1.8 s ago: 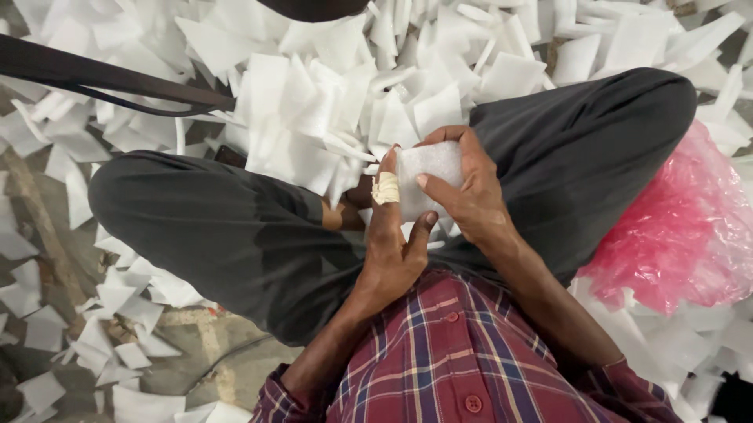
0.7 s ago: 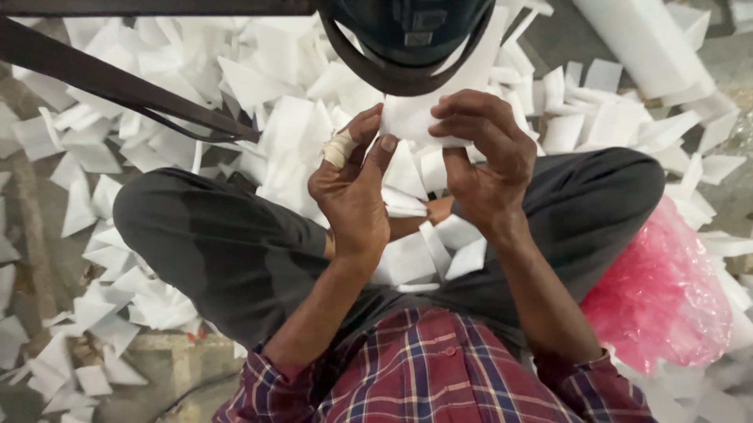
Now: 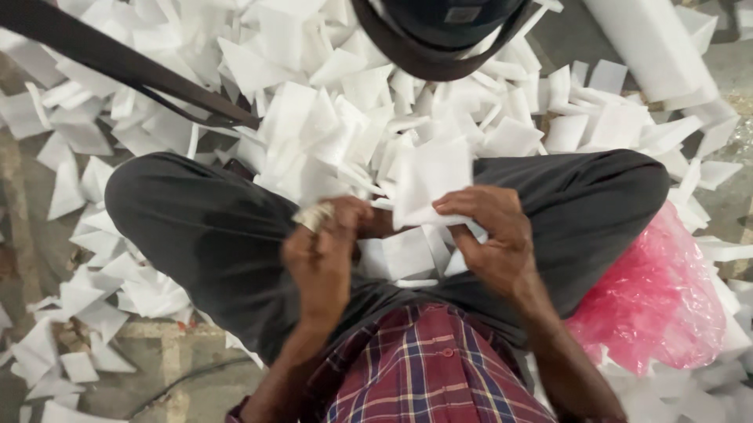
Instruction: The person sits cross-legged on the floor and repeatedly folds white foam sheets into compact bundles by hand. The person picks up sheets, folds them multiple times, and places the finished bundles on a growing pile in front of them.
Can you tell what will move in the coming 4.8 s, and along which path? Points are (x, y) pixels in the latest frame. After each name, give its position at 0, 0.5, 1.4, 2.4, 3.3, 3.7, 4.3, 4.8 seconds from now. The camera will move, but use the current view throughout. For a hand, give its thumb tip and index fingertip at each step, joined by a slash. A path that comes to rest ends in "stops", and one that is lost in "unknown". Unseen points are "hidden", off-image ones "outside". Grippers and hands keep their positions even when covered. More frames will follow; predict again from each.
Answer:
white foam sheet: hidden hidden (429, 160) (448, 156) (426, 181) (441, 166) (477, 165) (466, 195)
white foam sheet: hidden hidden (333, 161) (358, 162) (409, 213) (411, 198) (382, 164) (431, 206)
left hand: (349, 209)/(357, 212) (304, 146)/(316, 148) (323, 159)/(321, 153) (343, 161)/(336, 140) (397, 189)/(413, 151) (402, 182)/(412, 164) (373, 185)/(368, 167) (432, 222)/(424, 188)
right hand: (454, 221)/(444, 210) (575, 121)/(567, 112) (437, 149)/(449, 146) (455, 160)/(458, 141) (428, 176)/(433, 165) (480, 146)/(461, 144) (487, 181)/(511, 136) (470, 217)/(496, 169)

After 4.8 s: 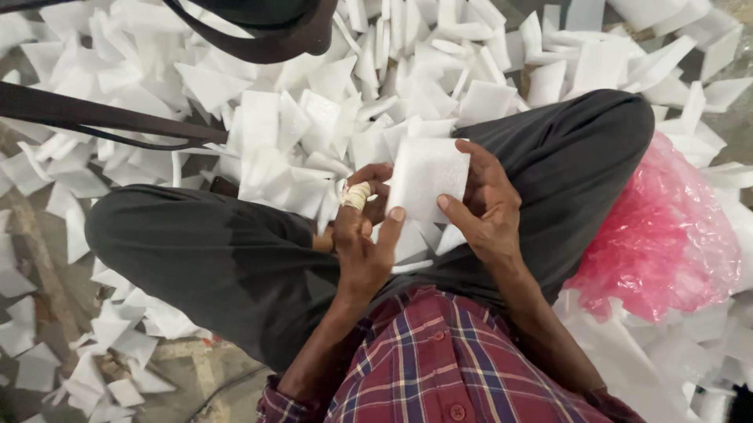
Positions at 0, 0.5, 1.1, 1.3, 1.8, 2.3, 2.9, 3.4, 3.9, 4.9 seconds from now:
white foam sheet: (431, 176) (424, 184) (410, 188) (410, 187) (408, 184) (407, 185) (399, 186) (403, 183) (403, 165) (370, 128)
white foam sheet: (394, 194) (376, 193) hidden hidden hidden hidden hidden hidden hidden hidden
left hand: (397, 210)/(385, 176) (354, 190)/(364, 168) (369, 195)/(361, 159) (368, 194)/(359, 159) (372, 202)/(357, 154) (384, 203)/(357, 154) (329, 210)/(346, 151) (296, 218)/(349, 155) (285, 204)/(347, 132) (297, 161)/(320, 109)
right hand: (441, 197)/(461, 143) (442, 204)/(455, 147) (414, 214)/(440, 146) (415, 214)/(443, 142) (412, 214)/(441, 139) (411, 207)/(430, 143) (404, 204)/(418, 140) (404, 199)/(421, 135) (402, 182)/(422, 115) (364, 145)/(381, 85)

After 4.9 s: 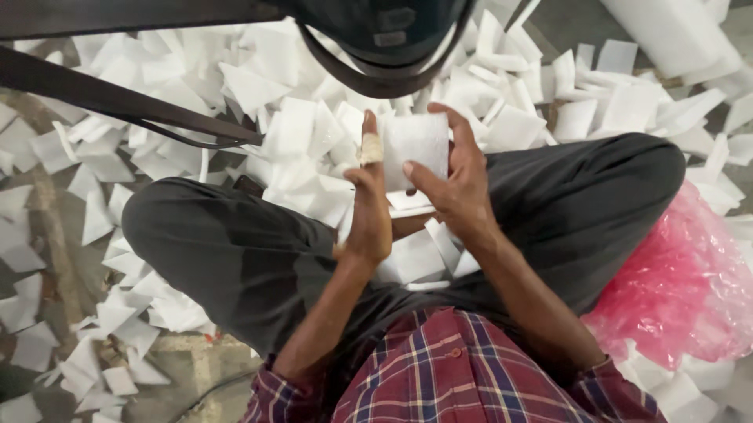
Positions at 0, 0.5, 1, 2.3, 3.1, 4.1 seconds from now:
white foam sheet: (415, 149) (434, 188) (454, 203) (450, 219) (458, 204) (425, 179)
left hand: (346, 175)/(366, 124) (361, 220)/(385, 153) (366, 256)/(397, 163) (418, 235)/(403, 181) (357, 242)/(397, 167) (446, 218)/(387, 146)
right hand: (407, 165)/(430, 109) (422, 204)/(444, 148) (479, 214)/(473, 150) (461, 212)/(465, 178) (455, 187)/(441, 162) (423, 161)/(416, 141)

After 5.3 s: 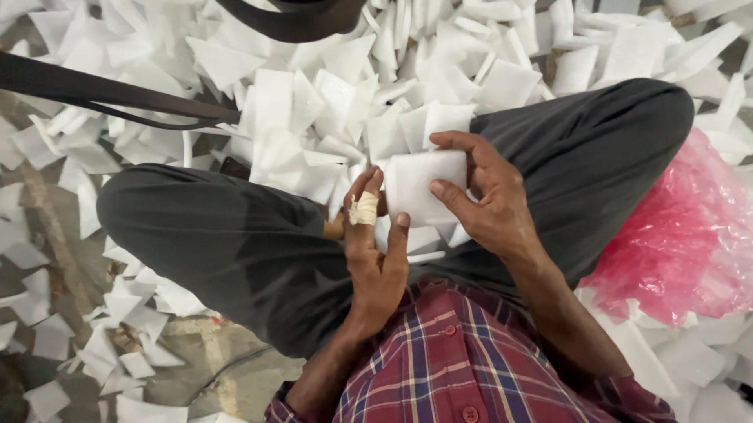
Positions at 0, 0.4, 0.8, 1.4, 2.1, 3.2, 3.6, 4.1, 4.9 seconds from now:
white foam sheet: (426, 187) (418, 95) (392, 92) (410, 158) (362, 211) hidden hidden hidden hidden
white foam sheet: hidden hidden hidden hidden hidden (335, 176) (335, 176) (319, 190) (324, 187)
left hand: (402, 214)/(378, 171) (383, 173)/(371, 143) (364, 149)/(348, 115) (382, 208)/(379, 197) (311, 225)/(356, 182) (361, 191)/(383, 190) (356, 195)/(364, 188) (370, 191)/(378, 182) (356, 192)/(389, 174)
right hand: (433, 185)/(437, 145) (434, 150)/(420, 156) (414, 136)/(403, 143) (433, 202)/(441, 196) (406, 287)/(386, 249) (605, 42)/(595, 18) (425, 135)/(414, 97) (431, 149)/(431, 137) (420, 157)/(410, 119)

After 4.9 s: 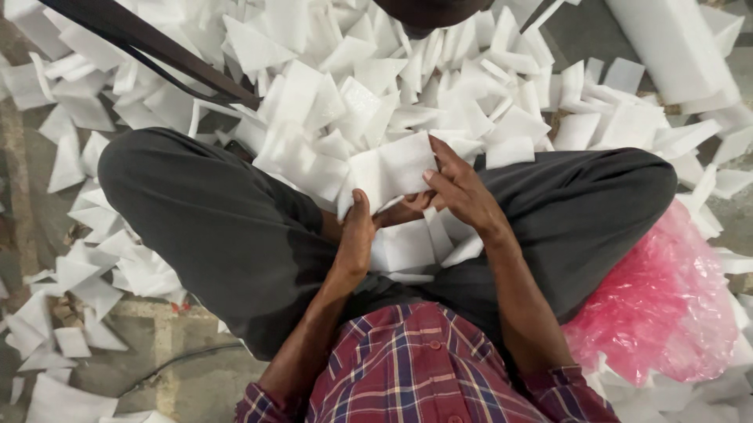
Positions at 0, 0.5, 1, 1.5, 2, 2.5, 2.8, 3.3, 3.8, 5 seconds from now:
white foam sheet: (394, 168) (357, 118) (398, 149) (506, 111) (498, 139) (495, 151) (478, 165) (439, 184) (449, 186) (534, 174)
white foam sheet: hidden hidden hidden hidden hidden (379, 156) (388, 181) (397, 180) (390, 181) hidden
left hand: (356, 194)/(388, 183) (330, 112)/(383, 93) (372, 165)/(354, 139) (410, 212)/(393, 194) (402, 196)/(394, 187) (398, 185)/(390, 176) (381, 163)/(372, 149) (399, 182)/(393, 155) (393, 176)/(373, 155) (406, 178)/(413, 144)
right hand: (425, 172)/(420, 134) (434, 92)/(422, 34) (418, 195)/(431, 145) (505, 130)/(508, 131) (509, 130)/(514, 119) (491, 135)/(495, 122) (483, 147)/(485, 132) (451, 170)/(454, 152) (449, 181)/(471, 155) (432, 190)/(458, 150)

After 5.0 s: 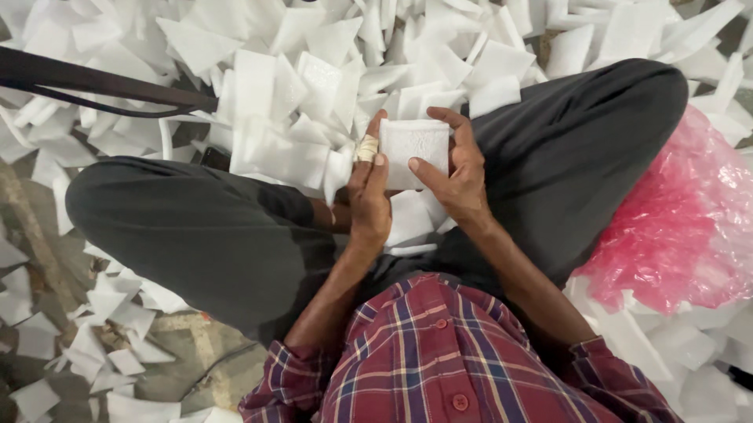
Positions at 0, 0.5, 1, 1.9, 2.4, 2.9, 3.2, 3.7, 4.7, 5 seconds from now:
white foam sheet: (415, 153) (414, 153) (412, 168) (393, 93) (372, 54) (405, 167) (413, 183) (433, 196) stops
left hand: (380, 157)/(381, 117) (389, 177)/(377, 123) (316, 190)/(368, 137) (215, 152)/(310, 40) (287, 76)/(314, 36) (351, 183)/(359, 129) (358, 205)/(371, 145) (354, 226)/(383, 148) (391, 206)/(376, 149) (395, 210)/(377, 150)
right hand: (413, 162)/(432, 112) (411, 158)/(429, 109) (409, 171)/(423, 115) (391, 102)/(409, 11) (357, 65)/outside (397, 175)/(413, 115) (409, 188)/(427, 132) (447, 208)/(442, 140) (456, 259)/(453, 202) (445, 205)/(462, 140)

